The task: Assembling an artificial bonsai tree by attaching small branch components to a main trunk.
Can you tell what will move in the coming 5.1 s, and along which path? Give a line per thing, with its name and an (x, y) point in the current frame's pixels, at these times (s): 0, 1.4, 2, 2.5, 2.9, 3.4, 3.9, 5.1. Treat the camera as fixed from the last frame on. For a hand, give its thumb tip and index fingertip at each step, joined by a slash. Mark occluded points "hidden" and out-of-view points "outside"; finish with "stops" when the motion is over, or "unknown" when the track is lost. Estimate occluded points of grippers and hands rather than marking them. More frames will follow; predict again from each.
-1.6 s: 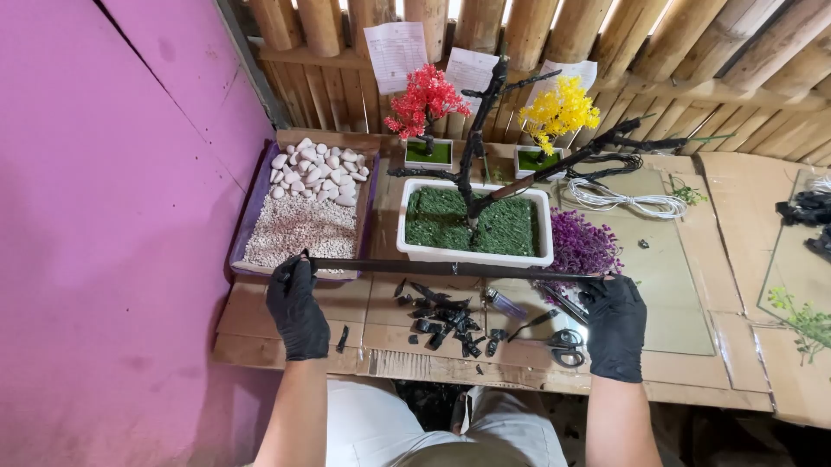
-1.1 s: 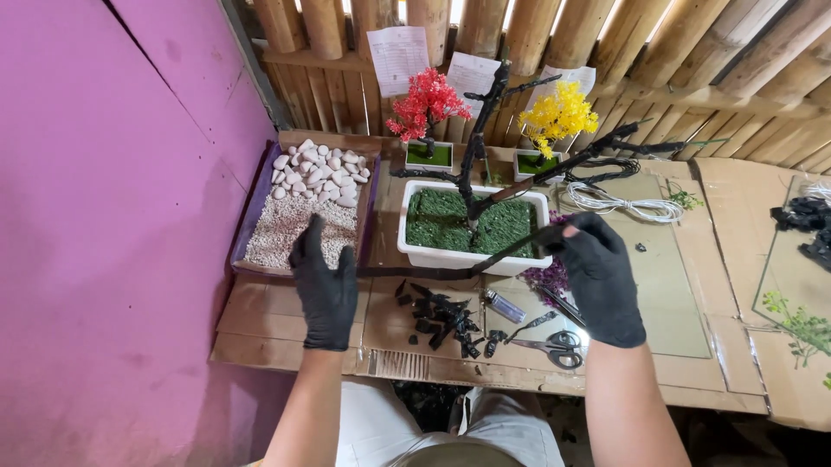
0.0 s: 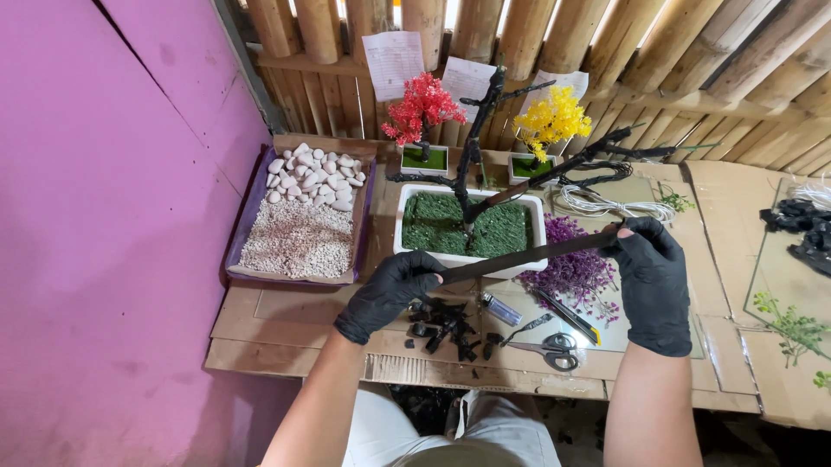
long black plastic strip: (526, 256) (481, 306) (488, 332) (489, 339) (512, 334) (526, 310) (523, 311) (490, 295)
left hand: (441, 279)/(443, 273) (478, 297)/(479, 292) (484, 317)/(490, 316) (488, 320)/(497, 313) (471, 298)/(480, 299) (473, 279)/(474, 262) (469, 283)/(473, 271) (483, 270)/(488, 268)
right hand: (621, 231)/(623, 229) (480, 311)/(479, 304) (491, 323)/(493, 332) (493, 325)/(497, 333) (511, 306)/(510, 313) (504, 288)/(499, 286) (499, 291)/(497, 288) (490, 294)/(488, 290)

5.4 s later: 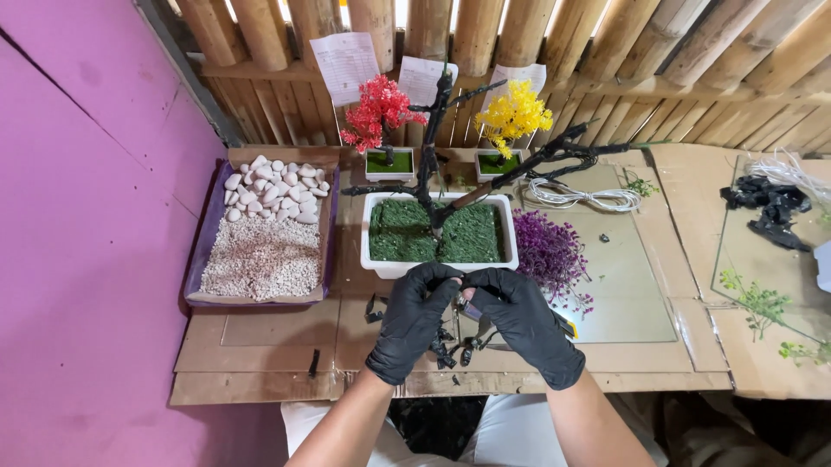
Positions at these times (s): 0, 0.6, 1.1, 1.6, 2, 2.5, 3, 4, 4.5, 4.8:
long black plastic strip: (465, 293) (486, 261) (504, 185) (501, 190) (498, 193) (499, 198) (508, 203) (495, 189) (485, 174) (482, 169)
left hand: (457, 275)/(460, 271) (472, 232)/(474, 228) (494, 157)/(497, 156) (484, 171)/(496, 171) (486, 168)/(487, 172) (484, 175)/(485, 182) (486, 174)/(487, 175) (485, 191)/(488, 177) (476, 175)/(484, 178) (467, 169)/(480, 174)
right hand: (461, 290)/(458, 282) (472, 244)/(472, 237) (499, 200)/(505, 194) (502, 200)/(509, 196) (497, 204)/(502, 204) (496, 207)/(499, 208) (492, 201)/(497, 203) (498, 191)/(502, 195) (480, 167)/(480, 164) (481, 162)/(484, 160)

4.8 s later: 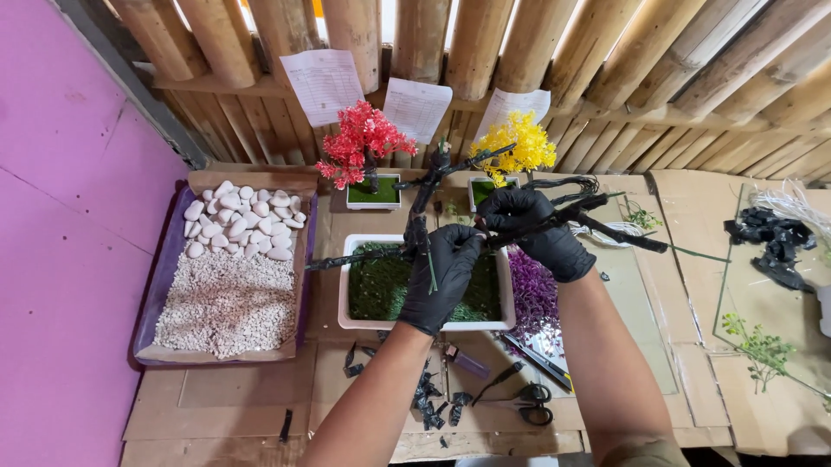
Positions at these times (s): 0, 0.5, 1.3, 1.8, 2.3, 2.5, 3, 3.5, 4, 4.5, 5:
long black plastic strip: (480, 230) (468, 229) (479, 242) (483, 244) (460, 256) (461, 264) (466, 275) (487, 267) (502, 273) (521, 276) (502, 263)
left hand: (463, 232)/(478, 236) (459, 238)/(474, 233) (479, 233)/(477, 235) (477, 238)/(478, 239) (492, 262)/(479, 254) (499, 270)/(482, 254) (500, 296)/(469, 267) (478, 305)/(469, 284) (494, 241)/(494, 238) (492, 247)/(497, 241) (490, 247)/(495, 241)
right hand: (479, 219)/(482, 217) (467, 236)/(464, 215) (481, 253)/(491, 228) (481, 249)/(489, 226) (486, 248)/(490, 228) (486, 248)/(491, 229) (515, 263)/(516, 252) (487, 277)/(486, 283) (505, 277)/(506, 272) (519, 258)/(521, 252) (499, 265)/(498, 258)

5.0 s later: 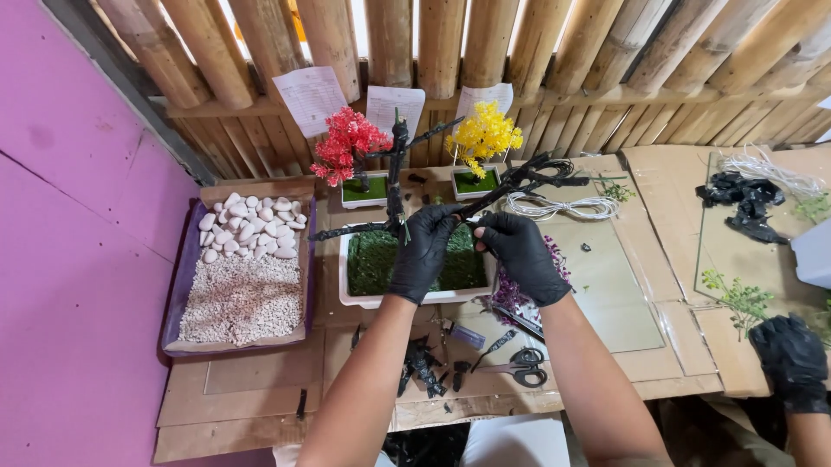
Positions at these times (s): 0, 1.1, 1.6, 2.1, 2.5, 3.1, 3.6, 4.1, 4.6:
long black plastic strip: (473, 227) (452, 212) (447, 202) (435, 195) (427, 195) (425, 216) (432, 234) (454, 235) (463, 249)
left hand: (459, 212)/(464, 208) (438, 206)/(441, 211) (453, 218)/(445, 216) (443, 189)/(445, 184) (443, 189)/(442, 191) (445, 222)/(444, 217) (461, 237)/(449, 228) (462, 261)/(461, 263) (432, 234)/(439, 209)
right hand: (471, 230)/(470, 225) (452, 205)/(450, 194) (442, 193)/(440, 186) (425, 190)/(429, 181) (438, 172)/(430, 143) (497, 234)/(498, 209) (475, 261)/(467, 256) (447, 235)/(453, 237) (461, 248)/(462, 256)

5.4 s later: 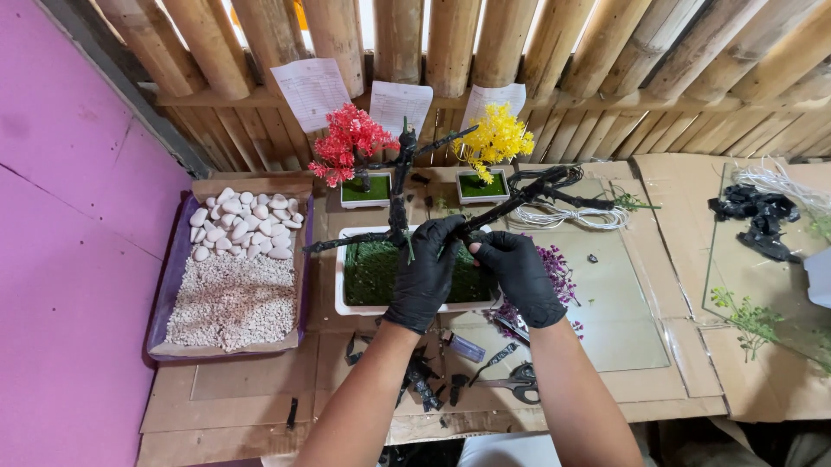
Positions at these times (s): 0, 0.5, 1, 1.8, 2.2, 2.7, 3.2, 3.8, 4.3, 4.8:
long black plastic strip: (470, 241) (470, 233) (456, 221) (438, 209) (420, 211) (439, 235) (455, 252) (461, 250) (458, 244) (452, 229)
left hand: (459, 233)/(463, 215) (459, 237)/(464, 216) (455, 242)/(444, 212) (466, 223)/(445, 203) (449, 211)/(435, 205) (454, 232)/(450, 231) (465, 261)/(447, 253) (419, 273)/(423, 253) (430, 244)/(442, 216) (438, 229)/(433, 207)
right hand: (469, 244)/(472, 251) (465, 233)/(467, 238) (457, 217)/(452, 209) (427, 206)/(429, 198) (480, 176)/(479, 160) (497, 262)/(496, 252) (456, 246)/(455, 267) (461, 256)/(459, 252) (456, 244)/(456, 241) (459, 235)/(456, 224)

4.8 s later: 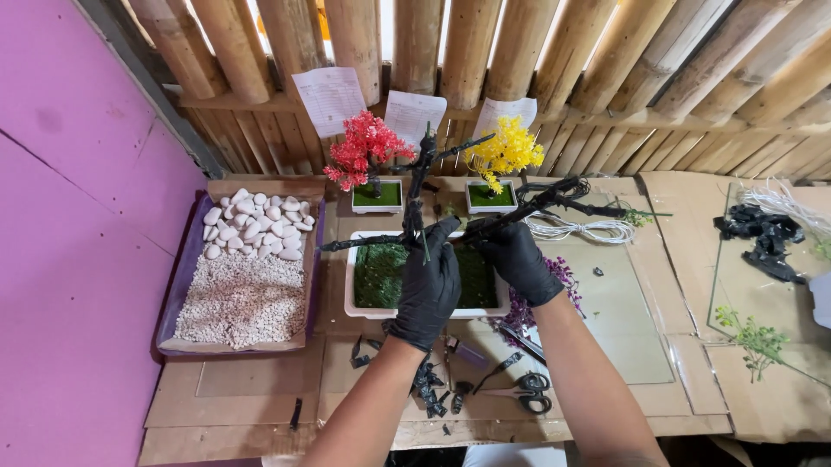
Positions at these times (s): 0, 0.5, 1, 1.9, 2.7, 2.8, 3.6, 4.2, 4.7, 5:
long black plastic strip: (465, 233) (454, 221) (449, 220) (451, 238) (445, 252) (445, 254) (453, 251) (455, 253) (460, 248) (465, 247)
left hand: (452, 232)/(448, 210) (469, 235)/(446, 213) (470, 231)/(447, 213) (447, 232)/(449, 228) (445, 263)/(446, 253) (445, 265)/(446, 253) (466, 268)/(451, 256) (448, 275)/(452, 248) (450, 243)/(454, 227) (452, 245)/(458, 229)
right hand: (471, 240)/(468, 229) (456, 212)/(460, 206) (435, 217)/(438, 215) (509, 251)/(504, 226) (487, 322)/(479, 297) (481, 325)/(475, 303) (452, 249)/(455, 255) (451, 255)/(456, 261) (454, 255)/(456, 249) (463, 257)/(465, 249)

